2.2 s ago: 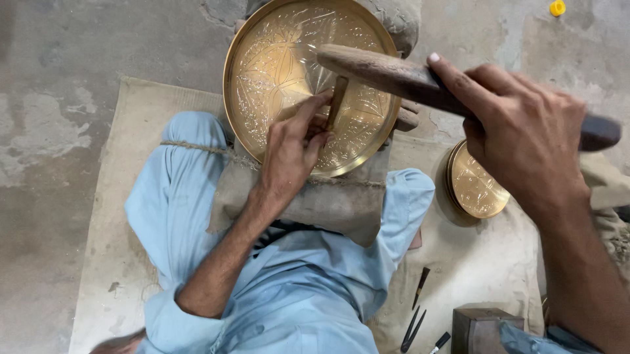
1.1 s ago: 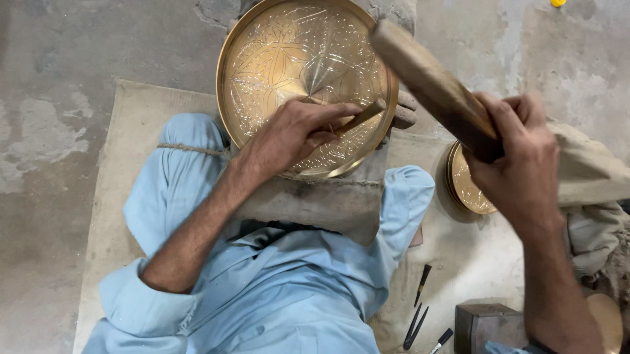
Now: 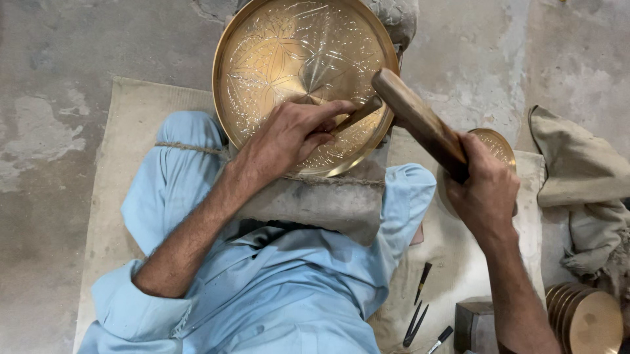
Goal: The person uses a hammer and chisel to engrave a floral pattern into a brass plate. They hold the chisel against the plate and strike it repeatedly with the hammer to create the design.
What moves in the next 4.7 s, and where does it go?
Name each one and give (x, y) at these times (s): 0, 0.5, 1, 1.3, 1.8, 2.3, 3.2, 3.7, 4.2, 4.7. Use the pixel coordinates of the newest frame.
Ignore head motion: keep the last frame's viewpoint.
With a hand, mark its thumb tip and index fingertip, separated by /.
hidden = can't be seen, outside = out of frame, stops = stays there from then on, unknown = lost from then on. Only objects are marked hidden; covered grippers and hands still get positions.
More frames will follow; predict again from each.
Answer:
long wooden mallet: (430, 133) (487, 107) (471, 85) (460, 59) (423, 55) (421, 61) (423, 43) (442, 59) (481, 110) (425, 151)
small engraving chisel: (355, 116) (356, 121) (346, 114) (326, 104) (295, 106) (291, 111) (302, 106) (316, 105) (345, 123) (326, 109)
left hand: (332, 140)/(352, 101) (332, 144)/(353, 107) (326, 139)/(341, 99) (320, 134)/(322, 91) (305, 135)/(291, 98) (310, 136)/(288, 108) (315, 133)/(298, 96) (321, 137)/(310, 95) (328, 148)/(346, 109) (318, 139)/(324, 96)
right hand: (447, 167)/(456, 139) (452, 151)/(470, 132) (444, 137)/(459, 113) (436, 111)/(461, 63) (434, 57)/(403, 29) (438, 61)/(386, 38) (442, 79)/(424, 19) (450, 96)/(454, 28) (455, 150)/(487, 112) (438, 191)/(446, 151)

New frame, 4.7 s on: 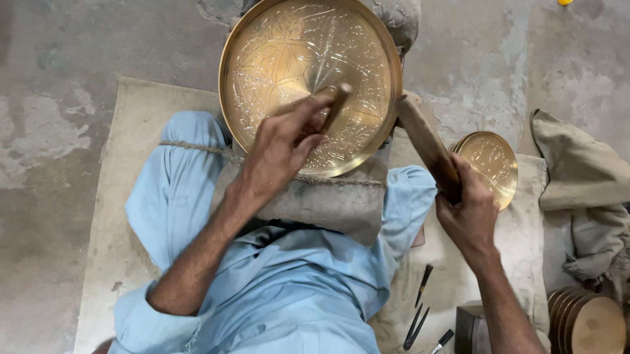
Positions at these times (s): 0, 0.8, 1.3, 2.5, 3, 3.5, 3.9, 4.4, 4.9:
long wooden mallet: (431, 152) (448, 86) (466, 140) (442, 146) (455, 129) (449, 124) (422, 128) (434, 91) (423, 107)
small engraving chisel: (334, 108) (342, 114) (359, 139) (347, 130) (352, 129) (351, 128) (345, 122) (320, 110) (322, 111)
left hand: (325, 137)/(333, 95) (330, 143)/(339, 101) (333, 154)/(358, 125) (326, 153)/(345, 110) (327, 149)/(350, 113) (327, 144)/(348, 111) (320, 146)/(338, 107) (317, 138)/(317, 100) (318, 142)/(319, 100)
right hand: (443, 193)/(453, 153) (448, 141)/(464, 80) (441, 177)/(457, 157) (446, 178)/(456, 137) (450, 175)/(476, 133) (453, 163)/(476, 123) (454, 164)/(448, 118) (458, 133)/(444, 72) (461, 136)/(430, 77)

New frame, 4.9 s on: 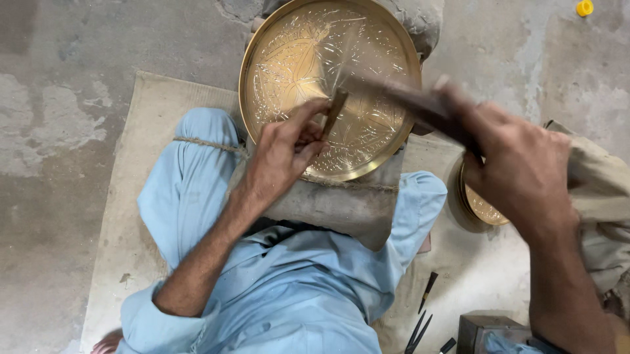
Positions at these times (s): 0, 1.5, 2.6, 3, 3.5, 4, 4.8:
long wooden mallet: (433, 113) (436, 172) (427, 153) (457, 133) (454, 50) (401, 47) (425, 42)
small engraving chisel: (333, 114) (365, 144) (354, 134) (352, 129) (320, 106) (298, 110) (304, 109)
left hand: (327, 145)/(330, 103) (330, 147)/(361, 129) (323, 149)/(353, 121) (329, 144)/(350, 112) (310, 138)/(313, 97) (311, 138)/(292, 105) (313, 137)/(296, 97)
right hand: (471, 144)/(442, 84) (429, 204)/(447, 169) (453, 188)/(457, 149) (441, 179)/(463, 135) (445, 113)/(470, 41) (438, 94)/(419, 15) (442, 86)/(441, 5)

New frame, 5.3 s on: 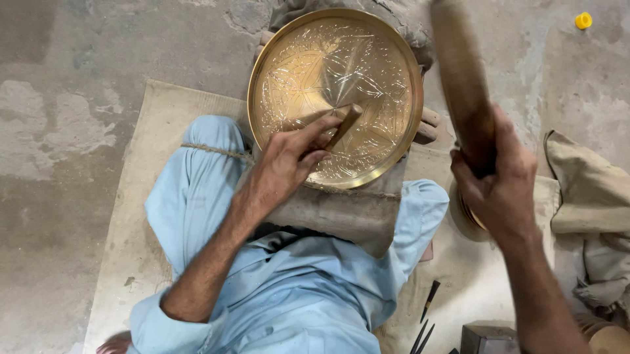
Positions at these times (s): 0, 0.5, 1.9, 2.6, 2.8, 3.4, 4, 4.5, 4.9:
long wooden mallet: (467, 93) (430, 204) (543, 152) (480, 153) (494, 146) (509, 152) (472, 167) (469, 168) (449, 175)
small engraving chisel: (343, 127) (363, 163) (390, 115) (399, 126) (401, 126) (400, 133) (395, 136) (395, 137) (393, 141)
left hand: (330, 154)/(340, 113) (340, 157)/(368, 149) (374, 144)/(391, 106) (376, 149)/(402, 112) (378, 150)/(404, 111) (374, 149)/(404, 120) (369, 150)/(400, 123) (366, 152)/(399, 122) (365, 154)/(400, 126)
right hand: (456, 152)/(489, 103) (425, 222)/(442, 196) (404, 192)/(420, 184) (467, 198)/(506, 164) (481, 195)/(521, 156) (473, 207)/(505, 165) (475, 208)/(506, 168) (477, 211)/(504, 169) (459, 219)/(478, 177)

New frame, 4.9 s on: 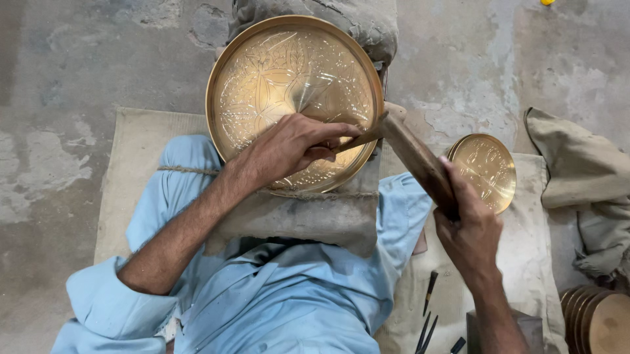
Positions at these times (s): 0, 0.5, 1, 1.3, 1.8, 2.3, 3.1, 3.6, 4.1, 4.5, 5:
long wooden mallet: (423, 167) (440, 159) (426, 166) (461, 184) (434, 169) (424, 152) (426, 58) (403, 72) (383, 56) (424, 85) (410, 108)
small engraving chisel: (357, 142) (359, 139) (357, 146) (358, 158) (357, 143) (352, 137) (315, 113) (294, 113) (289, 116) (296, 116) (321, 118)
left hand: (333, 157)/(361, 126) (333, 158)/(359, 125) (333, 160)/(358, 136) (331, 164)/(362, 146) (330, 156)/(357, 134) (328, 152)/(351, 126) (317, 139)/(311, 103) (308, 134)/(294, 109) (309, 135)/(288, 112) (312, 137)/(295, 109) (324, 148)/(319, 111)
right hand: (439, 210)/(449, 165) (452, 203)/(469, 157) (446, 201)/(457, 166) (436, 209)/(461, 177) (437, 208)/(455, 167) (442, 185)/(454, 152) (455, 116)/(457, 42) (433, 101)/(399, 47) (430, 86)/(394, 22) (435, 93)/(389, 66) (453, 128)/(435, 87)

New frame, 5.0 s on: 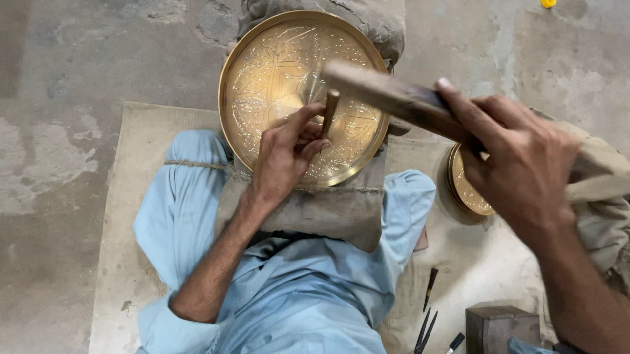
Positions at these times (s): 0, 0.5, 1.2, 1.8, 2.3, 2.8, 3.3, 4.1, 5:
long wooden mallet: (418, 106) (461, 167) (397, 224) (424, 207) (413, 187) (413, 192) (405, 207) (419, 203) (418, 252)
small engraving chisel: (328, 114) (363, 142) (363, 172) (360, 152) (358, 148) (357, 149) (356, 157) (358, 148) (356, 182)
left hand: (330, 145)/(326, 108) (333, 155)/(361, 133) (338, 161)/(361, 161) (333, 159)/(364, 141) (329, 158)/(358, 136) (327, 157)/(355, 136) (328, 160)/(357, 145) (329, 158)/(356, 139) (331, 161)/(359, 168)
right hand: (461, 128)/(445, 86) (434, 209)/(469, 180) (367, 256)/(387, 245) (397, 245)/(415, 226) (413, 239)/(431, 196) (408, 240)/(427, 202) (400, 254)/(422, 220) (394, 250)/(419, 224) (368, 266)/(396, 251)

